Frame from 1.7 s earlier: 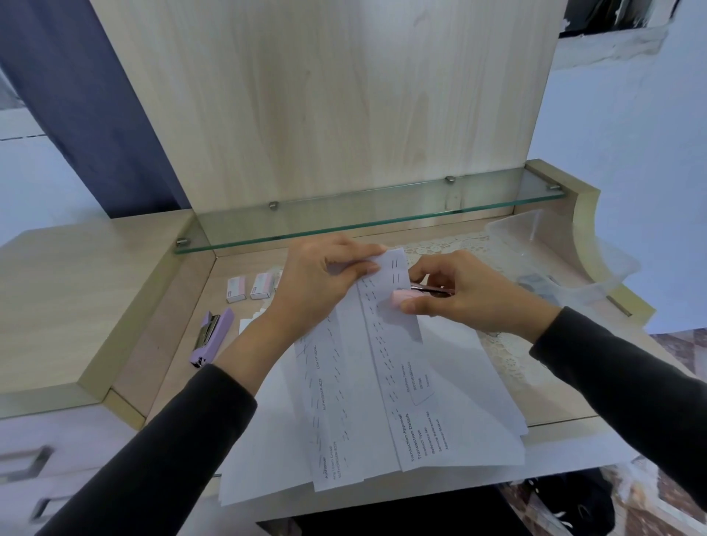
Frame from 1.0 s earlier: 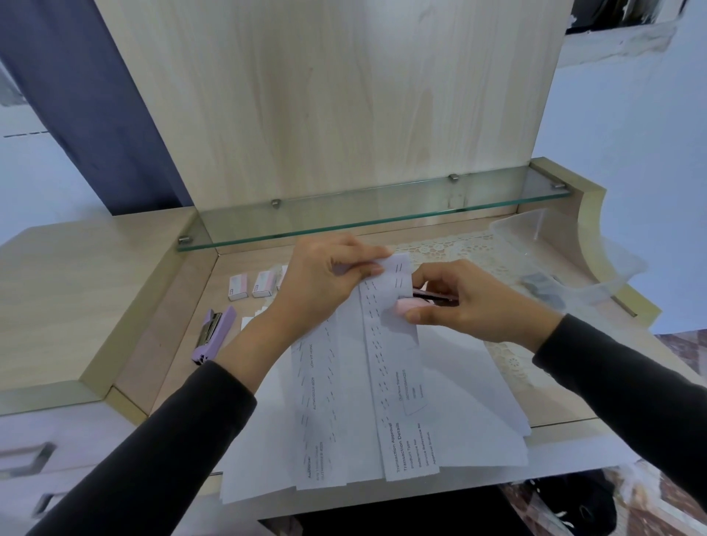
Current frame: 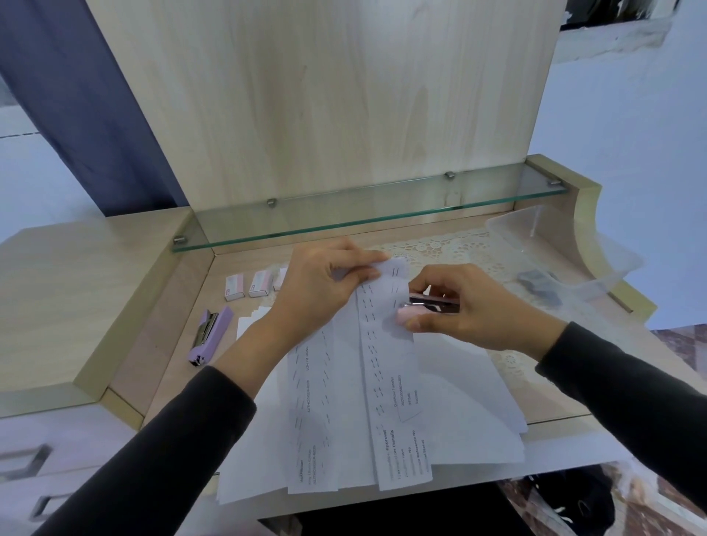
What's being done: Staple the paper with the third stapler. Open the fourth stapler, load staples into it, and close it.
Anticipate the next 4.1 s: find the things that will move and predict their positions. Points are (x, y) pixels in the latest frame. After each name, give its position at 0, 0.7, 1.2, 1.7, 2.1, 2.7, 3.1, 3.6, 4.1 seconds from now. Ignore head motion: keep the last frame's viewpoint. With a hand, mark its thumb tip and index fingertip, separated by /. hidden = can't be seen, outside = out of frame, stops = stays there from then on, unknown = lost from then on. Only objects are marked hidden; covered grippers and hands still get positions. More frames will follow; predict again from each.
pink stapler: (426, 308) (442, 298) (457, 306) stops
folded printed paper sheet: (353, 378) (376, 378) stops
purple stapler: (210, 336) (210, 336) (207, 330) (204, 325) (202, 310) (344, 318) (358, 347) (356, 342) (356, 354)
left hand: (374, 264)/(381, 246) (385, 288)/(386, 277) (236, 300)/(240, 289) (222, 327)/(205, 339) (231, 308)/(216, 321) (382, 326)/(357, 279) (368, 315)/(360, 288) (360, 322)/(364, 309) (350, 326)/(357, 313)
right hand: (396, 318)/(410, 307) (428, 293)/(445, 294) (392, 301)/(391, 273) (367, 336)/(361, 316) (368, 337)/(363, 316) (364, 309)/(359, 293) (370, 315)/(358, 302) (372, 323)/(366, 312) (388, 334)/(384, 322)

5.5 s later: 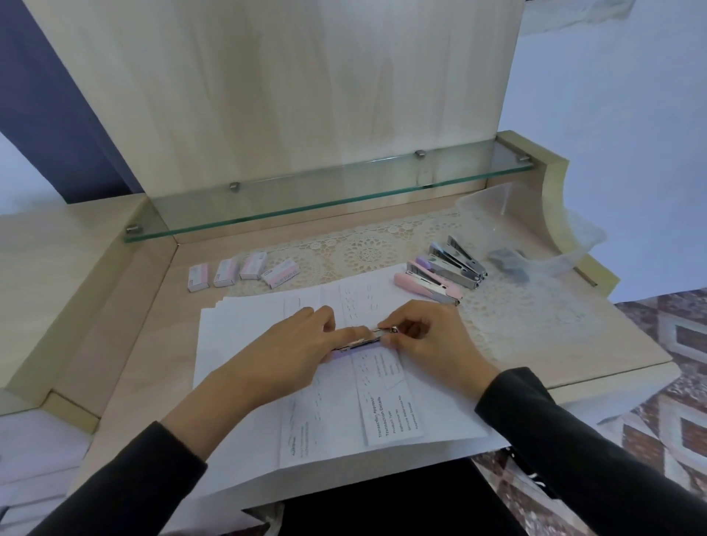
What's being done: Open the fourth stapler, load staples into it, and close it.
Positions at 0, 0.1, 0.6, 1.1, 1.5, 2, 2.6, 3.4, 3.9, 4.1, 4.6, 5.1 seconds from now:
purple stapler: (345, 346) (344, 346) (338, 348) (326, 343) (322, 346) (319, 347) (320, 347) (316, 347) (314, 348) (312, 346) (310, 340) (304, 333)
left hand: (336, 338)/(376, 317) (334, 340)/(370, 318) (359, 339)/(344, 341) (328, 355)/(315, 338) (312, 351)/(313, 338) (311, 353)/(313, 339) (310, 359)/(310, 339) (306, 352)/(308, 336) (305, 352)/(306, 335) (299, 348)/(300, 334) (284, 331)/(286, 328) (265, 334)/(285, 322)
right hand: (381, 337)/(379, 329) (381, 336)/(380, 329) (380, 339)/(381, 331) (377, 338)/(372, 325) (381, 334)/(371, 330) (360, 341)/(355, 340) (345, 336)/(347, 338) (333, 333)/(337, 342) (332, 336)/(337, 342) (341, 334)/(342, 337) (344, 348)/(339, 324) (351, 330)/(333, 322)

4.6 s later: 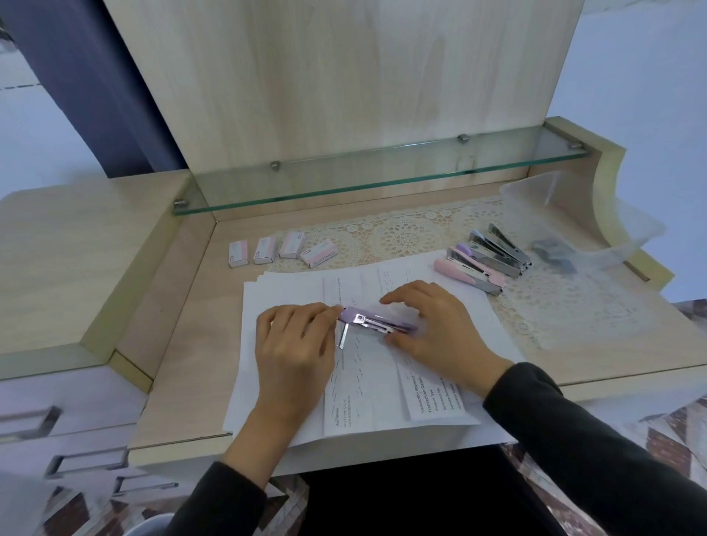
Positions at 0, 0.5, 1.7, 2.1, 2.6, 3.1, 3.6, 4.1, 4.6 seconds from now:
short strip of staples: hidden hidden hidden hidden hidden hidden (373, 305) (420, 263) (589, 198)
left hand: (331, 307)/(331, 305) (312, 309)/(331, 299) (333, 315)/(334, 304) (324, 313)/(332, 303) (334, 316)/(336, 306) (336, 318)/(335, 308) (338, 322)/(336, 313) (328, 309)/(335, 298) (350, 310)/(344, 307)
right hand: (386, 328)/(381, 304) (393, 311)/(375, 302) (393, 312)/(385, 314) (398, 311)/(397, 302) (393, 315)/(382, 314) (377, 319)/(376, 313) (380, 301)/(379, 301) (423, 262)/(415, 258) (596, 192)/(584, 194)

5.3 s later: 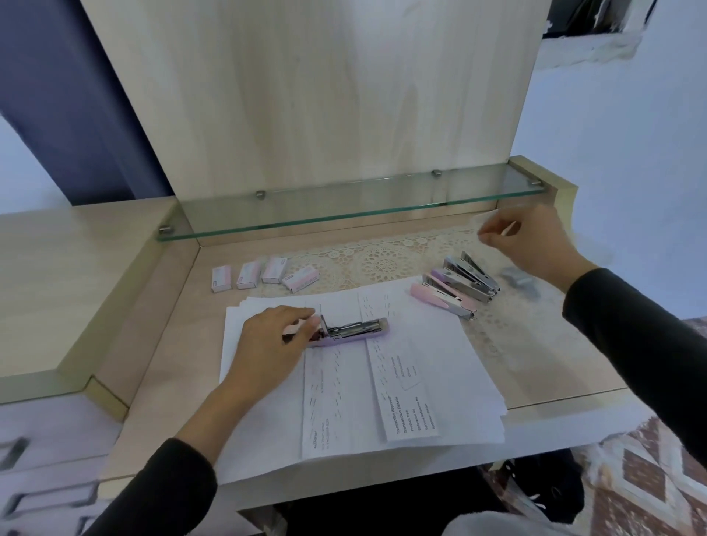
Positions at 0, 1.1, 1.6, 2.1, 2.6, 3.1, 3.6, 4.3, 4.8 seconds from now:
small pink and white staple box: (300, 279) (312, 263) (310, 301) (309, 303) (309, 305) (308, 305) (309, 305) (317, 305) (314, 295)
short strip of staples: hidden hidden hidden hidden hidden (330, 296) (355, 287) hidden hidden
left hand: (318, 315)/(314, 311) (319, 270)/(302, 253) (323, 310)/(312, 289) (319, 308)/(312, 290) (320, 306)/(312, 286) (320, 306)/(311, 287) (320, 306)/(311, 286) (329, 307)/(321, 287) (326, 294)/(318, 278)
right hand: (481, 234)/(478, 236) (328, 277)/(324, 248) (340, 303)/(336, 284) (339, 298)/(342, 299) (340, 293)/(339, 301) (335, 283)/(330, 290) (360, 281)/(352, 288) (329, 297)/(337, 301) (352, 292)/(344, 294)

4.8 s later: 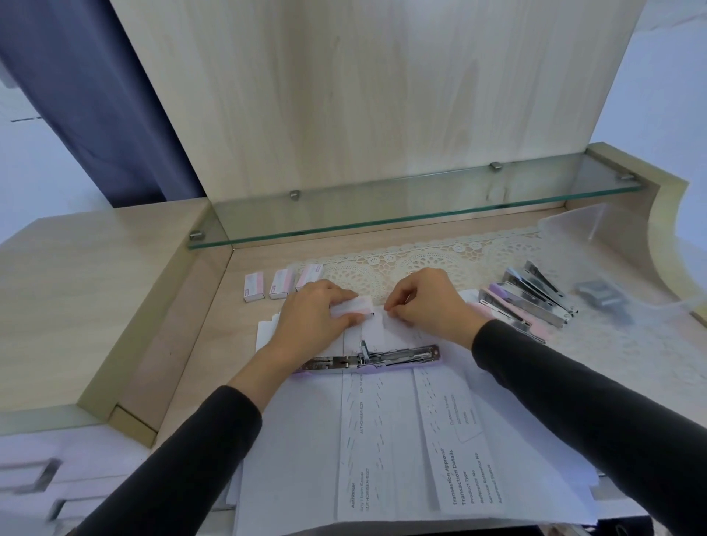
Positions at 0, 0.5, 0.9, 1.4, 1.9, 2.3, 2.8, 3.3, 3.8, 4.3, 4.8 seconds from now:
small pink and white staple box: (352, 309) (353, 282) (350, 287) stops
short strip of staples: hidden (398, 297) (408, 301) (427, 307) (427, 327) (400, 359) (390, 360) (388, 363) hidden hidden hidden
left hand: (367, 310)/(357, 290) (363, 280)/(352, 259) (345, 322)/(340, 299) (371, 359)/(364, 344) (372, 371)/(361, 366) (369, 376)/(362, 362) (366, 374)/(357, 368) stops
right hand: (395, 308)/(387, 311) (403, 306)/(392, 295) (414, 306)/(403, 292) (420, 317)/(416, 299) (427, 330)/(422, 322) (397, 357)/(390, 350) (391, 358)/(382, 350) (390, 364)/(378, 356) (391, 376)/(385, 365) (398, 371)/(389, 373) (398, 376)/(386, 366)

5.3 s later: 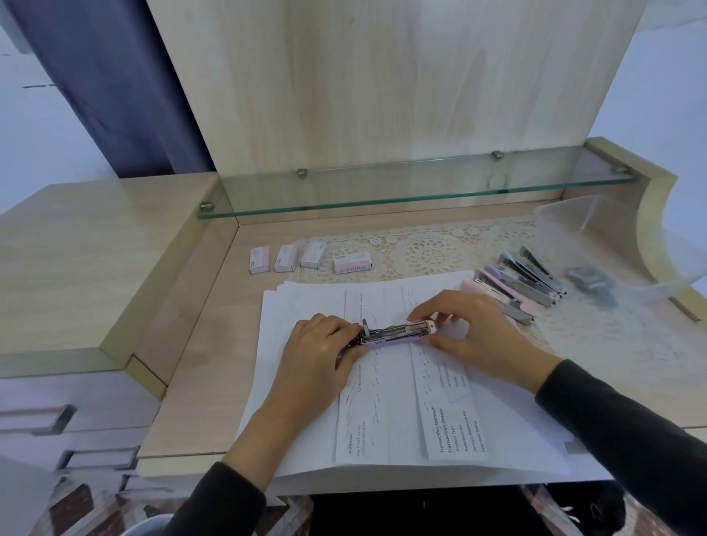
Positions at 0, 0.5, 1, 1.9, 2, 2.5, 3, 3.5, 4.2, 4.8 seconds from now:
purple stapler: (367, 337) (367, 337) (370, 338) (361, 339) (360, 338) (364, 331) (392, 344) (407, 328) (440, 322) (440, 330)
left hand: (365, 341)/(356, 333) (368, 340)/(362, 323) (354, 336)/(373, 315) (317, 340)/(320, 313) (308, 332)/(306, 309) (326, 332)/(326, 318) (373, 338)/(372, 302) (400, 325)/(402, 299) (429, 329)/(433, 290) (427, 332)/(429, 304)
right hand: (420, 339)/(408, 324) (416, 339)/(418, 337) (411, 345)/(404, 324) (410, 347)/(408, 321) (409, 346)/(409, 324) (406, 331)/(403, 306) (390, 344)/(377, 353) (384, 350)/(404, 336) (408, 344)/(429, 315) (415, 346)/(428, 328)

